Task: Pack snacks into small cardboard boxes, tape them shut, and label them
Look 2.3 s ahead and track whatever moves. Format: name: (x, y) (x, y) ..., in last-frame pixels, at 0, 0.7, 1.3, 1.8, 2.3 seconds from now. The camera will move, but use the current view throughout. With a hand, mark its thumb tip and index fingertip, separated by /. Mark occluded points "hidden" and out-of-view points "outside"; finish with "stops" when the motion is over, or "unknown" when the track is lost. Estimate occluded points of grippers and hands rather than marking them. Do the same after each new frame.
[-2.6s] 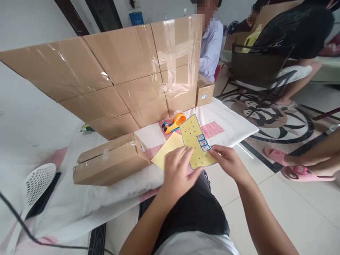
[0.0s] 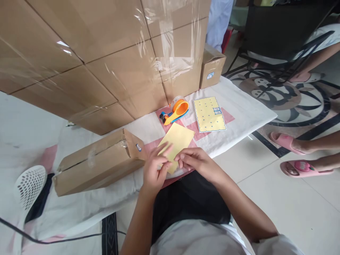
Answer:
small blue and white label: (172, 155) (165, 165) (158, 174) (152, 153) (138, 144)
left hand: (170, 162)/(170, 161) (156, 183)/(155, 181) (155, 177)/(156, 173) (143, 172)/(141, 165) (96, 170)/(98, 161)
right hand: (178, 157)/(176, 165) (154, 181)/(158, 195) (157, 172)/(161, 179) (152, 152)/(155, 158) (139, 142)/(143, 139)

